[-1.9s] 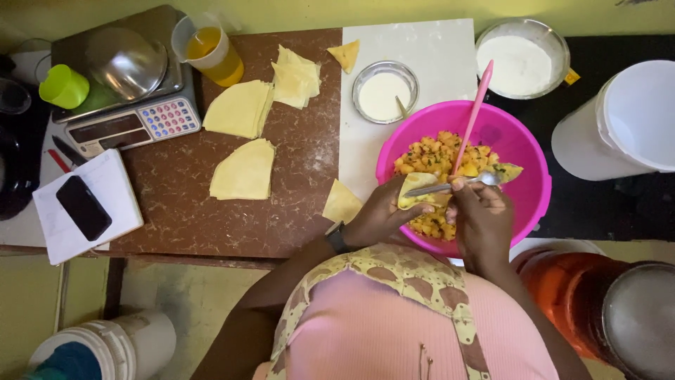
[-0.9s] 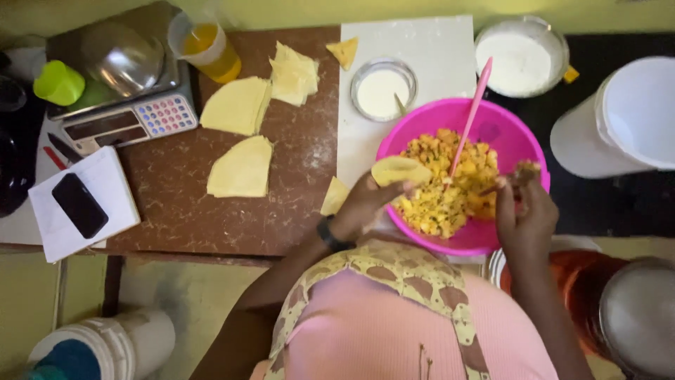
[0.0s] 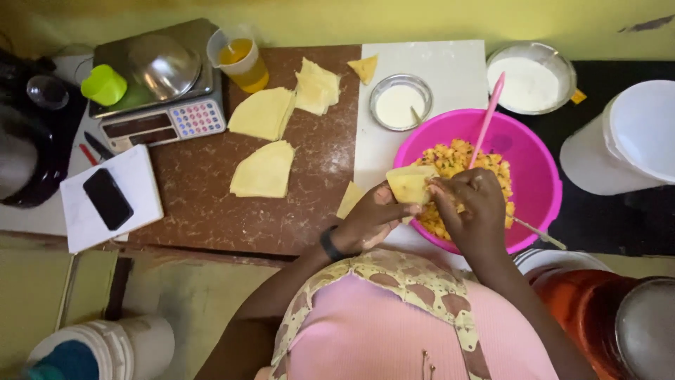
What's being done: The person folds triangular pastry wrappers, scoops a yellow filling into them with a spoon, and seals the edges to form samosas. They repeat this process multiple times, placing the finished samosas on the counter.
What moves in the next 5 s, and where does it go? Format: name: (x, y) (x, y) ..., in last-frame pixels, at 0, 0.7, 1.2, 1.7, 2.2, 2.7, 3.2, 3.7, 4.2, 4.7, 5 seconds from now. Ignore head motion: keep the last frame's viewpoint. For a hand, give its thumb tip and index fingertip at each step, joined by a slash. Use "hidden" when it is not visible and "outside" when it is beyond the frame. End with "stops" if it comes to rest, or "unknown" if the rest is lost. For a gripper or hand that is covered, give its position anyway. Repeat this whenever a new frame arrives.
filled samosa pastry wrapper: (410, 185) (389, 187) (388, 175) (388, 171) (388, 168) (370, 161) (352, 148) (346, 149) (335, 141) (342, 144) (351, 151)
left hand: (424, 209)/(429, 178) (400, 207)/(400, 175) (400, 191)/(402, 168) (394, 180)/(395, 165) (395, 176)/(397, 165) (377, 166)/(382, 159) (359, 150)/(365, 144) (348, 139)/(356, 139) (338, 133)/(341, 130) (350, 136)/(347, 134) (356, 151)/(355, 145)
right hand: (431, 189)/(438, 182) (422, 195)/(412, 179) (419, 182)/(409, 164) (430, 171)/(424, 149) (415, 167)/(406, 147) (389, 155)/(382, 136) (371, 138)/(362, 122) (380, 103)/(373, 99) (384, 130)/(403, 124) (390, 133)/(384, 141) (393, 146)/(387, 154)

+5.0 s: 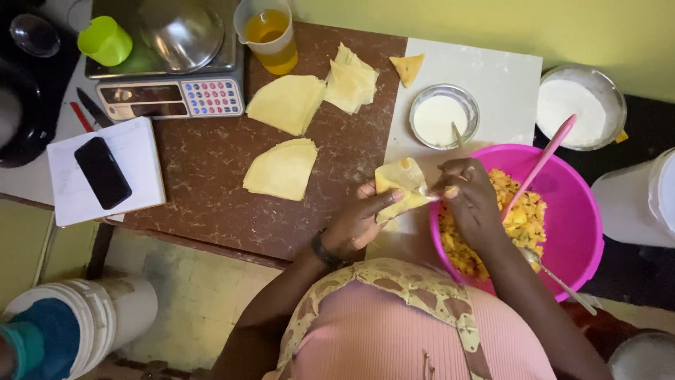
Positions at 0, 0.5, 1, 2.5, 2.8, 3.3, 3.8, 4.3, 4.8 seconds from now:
filled samosa pastry wrapper: (402, 189) (417, 202) (427, 218) (433, 213) (434, 216) (433, 217) (408, 211) (422, 203) (421, 199)
left hand: (409, 192)/(406, 181) (422, 211)/(420, 195) (427, 229)/(429, 211) (435, 230)/(439, 200) (435, 232)/(441, 206) (437, 233)/(439, 206) (417, 211)/(430, 186) (421, 207)/(421, 163) (402, 189)/(400, 177)
right hand: (450, 192)/(436, 193) (464, 208)/(442, 190) (509, 216)/(457, 198) (481, 232)/(459, 189) (457, 256)/(429, 201) (466, 206)/(484, 171) (418, 225)/(420, 215) (427, 220)/(450, 173) (409, 215)/(440, 179)

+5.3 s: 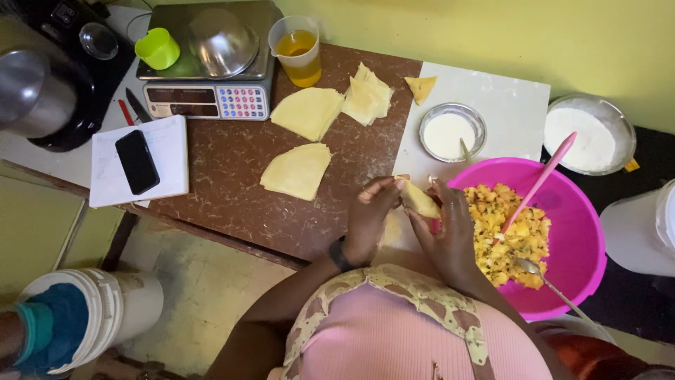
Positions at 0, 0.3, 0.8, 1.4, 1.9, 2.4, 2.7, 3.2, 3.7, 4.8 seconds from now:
filled samosa pastry wrapper: (419, 198) (422, 193) (431, 198) (431, 198) (431, 202) (423, 209) (421, 216) stops
left hand: (401, 183)/(402, 178) (400, 179)/(401, 164) (426, 202)/(429, 181) (423, 200)/(427, 185) (427, 206)/(429, 191) (420, 201)/(424, 189) (410, 196)/(416, 192) (426, 212)/(426, 202) (414, 195)/(424, 193) (410, 198)/(418, 194)
right hand: (412, 211)/(439, 180) (420, 209)/(454, 173) (438, 201)/(458, 174) (434, 204)/(450, 179) (437, 201)/(452, 179) (424, 221)/(444, 182) (425, 228)/(439, 185) (423, 226)/(432, 184) stops

